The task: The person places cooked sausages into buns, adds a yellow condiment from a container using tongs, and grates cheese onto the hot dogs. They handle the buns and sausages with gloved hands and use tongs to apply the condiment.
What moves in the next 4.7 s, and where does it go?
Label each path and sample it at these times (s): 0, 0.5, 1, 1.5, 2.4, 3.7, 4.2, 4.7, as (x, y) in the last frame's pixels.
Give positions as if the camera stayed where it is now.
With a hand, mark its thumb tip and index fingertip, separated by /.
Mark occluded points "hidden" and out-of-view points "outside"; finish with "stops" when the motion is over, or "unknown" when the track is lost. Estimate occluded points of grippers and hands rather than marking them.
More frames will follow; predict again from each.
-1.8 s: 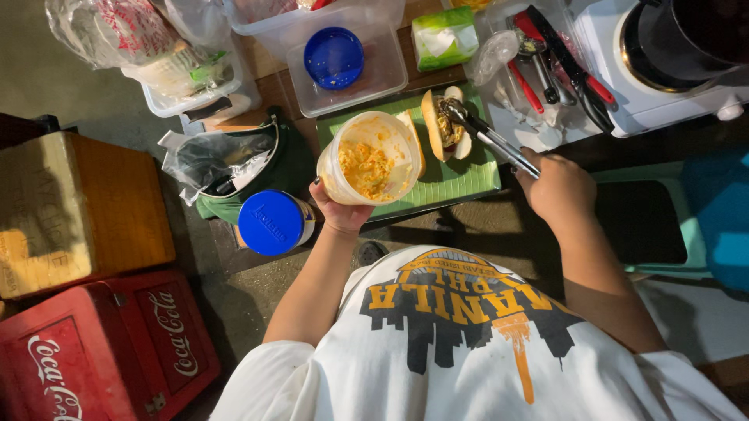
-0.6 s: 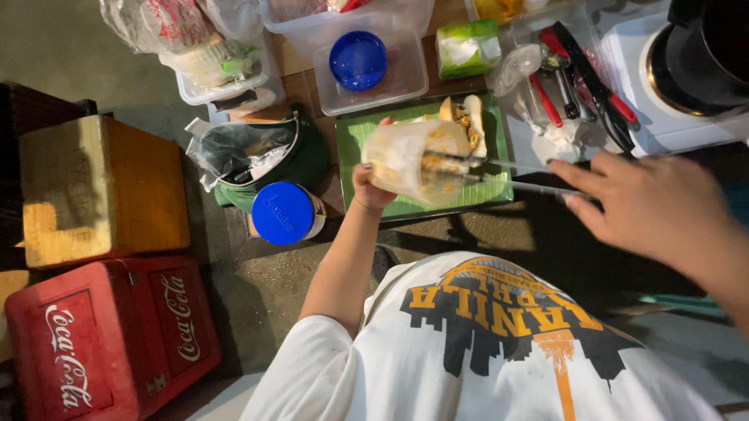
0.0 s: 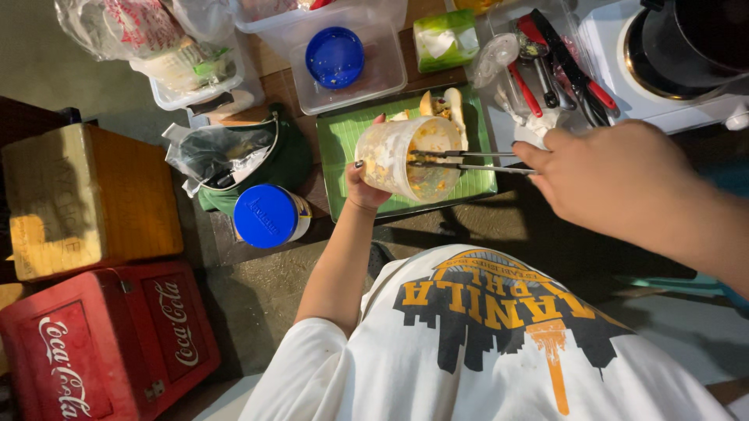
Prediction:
clear plastic jar of yellow condiment: (410, 158) (390, 144) (376, 147) (373, 153) (356, 152) (375, 169) (377, 158) (360, 142)
metal tongs with black tips: (474, 160) (532, 138) (531, 150) (516, 135) (524, 155) (439, 199) (469, 198) (482, 168)
left hand: (359, 166)/(384, 117) (345, 165)/(367, 119) (327, 165)/(351, 119) (324, 170)/(350, 122) (308, 174)/(336, 132) (323, 174)/(351, 117) (325, 167)/(352, 112) (313, 165)/(334, 118)
right hand: (544, 187)/(528, 151) (596, 169)/(588, 133) (556, 178)/(565, 155) (551, 168)/(554, 150) (559, 182)/(562, 161) (500, 228)/(493, 200) (531, 236)/(526, 206) (516, 199)/(521, 176)

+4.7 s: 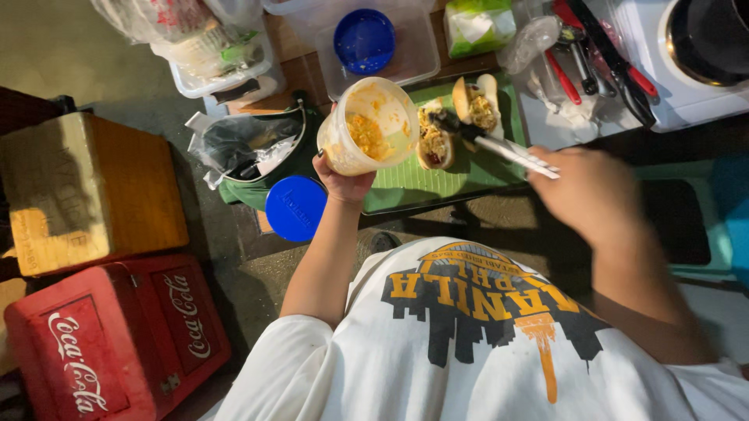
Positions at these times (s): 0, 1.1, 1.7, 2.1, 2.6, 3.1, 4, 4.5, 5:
clear plastic jar of yellow condiment: (367, 127) (364, 127) (355, 132) (356, 133) (354, 136) (354, 139) (389, 148) (394, 148) (397, 150)
metal tongs with black tips: (494, 144) (497, 139) (478, 164) (485, 158) (475, 171) (470, 166) (478, 127) (466, 119) (482, 104)
left hand: (322, 152)/(339, 105) (313, 153)/(344, 117) (307, 160)/(337, 122) (308, 160)/(336, 124) (304, 159)/(333, 123) (308, 162)/(335, 127) (342, 170)/(361, 120) (344, 168)/(363, 122) (351, 172)/(365, 128)
right hand: (530, 173)/(534, 150) (531, 180)/(536, 159) (513, 205)/(515, 182) (519, 207)/(526, 182) (503, 209)/(509, 188) (507, 208)/(512, 183) (556, 127)/(522, 96) (560, 97)/(523, 72) (579, 77)/(540, 54)

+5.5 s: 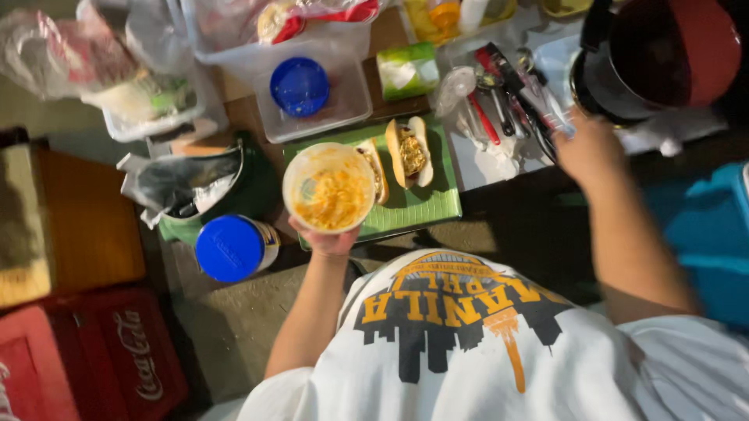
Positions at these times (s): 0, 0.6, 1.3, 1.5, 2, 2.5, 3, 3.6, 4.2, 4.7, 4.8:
clear plastic jar of yellow condiment: (329, 188) (235, 214) outside outside outside (43, 325) (188, 290) (215, 301) hidden hidden hidden
metal tongs with black tips: (544, 103) (512, 132) (512, 132) (512, 132) (512, 132) (512, 132) (512, 132) (512, 132) hidden hidden hidden
round blue jar lid: (300, 85) (300, 85) (243, 113) (183, 153) (122, 269) (33, 311) (197, 284) (198, 297) hidden hidden hidden
left hand: (294, 215)/(323, 174) (243, 241)/(277, 195) (225, 239)/(261, 193) (229, 229)/(265, 186) (227, 239)/(252, 194) (140, 317)/(162, 255) (216, 297)/(218, 273) (216, 321)/(219, 294) (411, 236)/(418, 230) (640, 309)/(634, 304) outside
right hand: (558, 137)/(574, 109) (464, 124)/(465, 92) (303, 103)/(297, 86) (270, 97)/(250, 84) (241, 245)/(204, 175) (155, 323)/(106, 243) (236, 317)/(189, 284) (217, 322)/(187, 306) (669, 344)/(671, 308) outside outside

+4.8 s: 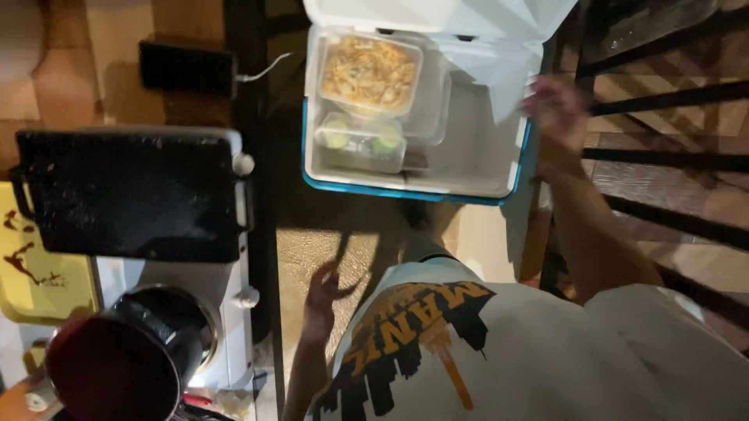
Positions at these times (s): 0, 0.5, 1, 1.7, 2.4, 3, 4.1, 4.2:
small clear container of green vegetables: (359, 141) (399, 113) (506, 97) (501, 97) (505, 105) hidden hidden hidden
small clear container of cheese blocks: hidden hidden (411, 89) (390, 118) (395, 126) (403, 213) outside outside
clear rectangular container lid: hidden hidden (410, 86) (389, 116) (394, 123) (398, 216) outside outside
left hand: (326, 289)/(334, 263) (396, 115)/(386, 84) (390, 107)/(377, 83) (416, 131)/(382, 103) (407, 123)/(404, 121) (376, 251)/(353, 234) outside outside
right hand: (538, 104)/(525, 93) (427, 123)/(431, 86) (523, 76)/(524, 75) (493, 87)/(502, 75) (495, 112)/(493, 99) (441, 188)/(412, 163) outside outside

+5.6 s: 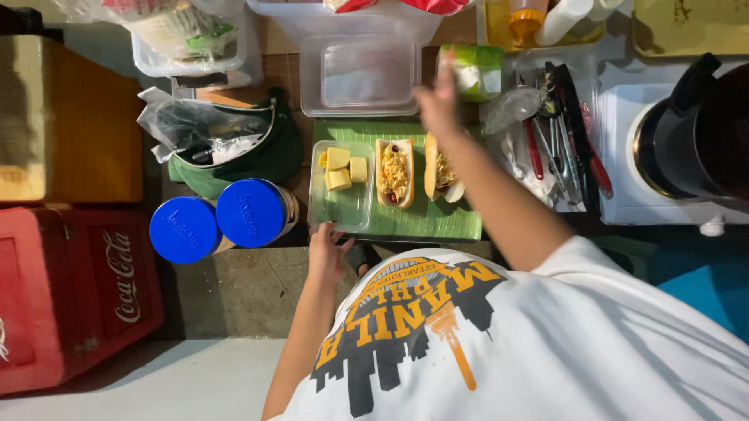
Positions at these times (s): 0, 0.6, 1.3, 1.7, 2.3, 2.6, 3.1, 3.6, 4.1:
clear disposable plastic glove: (511, 109) (473, 58) (298, 171) (238, 231) (243, 291) (339, 285) (371, 230) (336, 291) (316, 261)
left hand: (330, 222)/(334, 217) (294, 275)/(300, 245) (278, 181)/(264, 139) (210, 214)/(233, 208) (206, 351)/(239, 258) (305, 300)/(358, 218) (368, 201)/(367, 177) (331, 308)/(295, 241) (264, 233)/(277, 152)
right hand: (424, 89)/(451, 52) (504, 64)/(507, 54) (348, 164)/(344, 148) (296, 181)/(277, 185) (285, 238)/(251, 215) (386, 251)/(371, 212) (402, 258)/(396, 261) (396, 299)/(389, 299) (388, 306)/(385, 310)

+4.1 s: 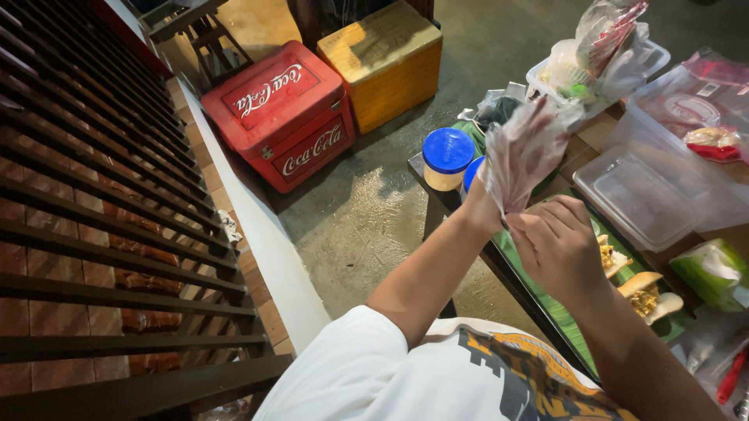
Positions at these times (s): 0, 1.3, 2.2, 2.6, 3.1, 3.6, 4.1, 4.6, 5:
clear disposable plastic glove: (524, 150) (524, 192) (546, 234) (555, 238) (532, 204) (510, 182) (509, 179) (504, 163) (506, 180)
left hand: (493, 125)/(538, 104) (481, 138)/(573, 144) (558, 211)/(592, 220) (530, 197)/(591, 206) (492, 162)/(556, 146) (484, 146)/(544, 135) (479, 127)/(526, 105) (465, 115)/(525, 82) (471, 132)/(553, 109)
right hand: (513, 223)/(514, 220) (627, 189)/(649, 162) (606, 209)/(614, 206) (611, 220)/(630, 201) (500, 261)/(510, 248) (476, 258)/(475, 249) (472, 259)/(470, 248) (463, 260)/(459, 248) (517, 241)/(542, 227)

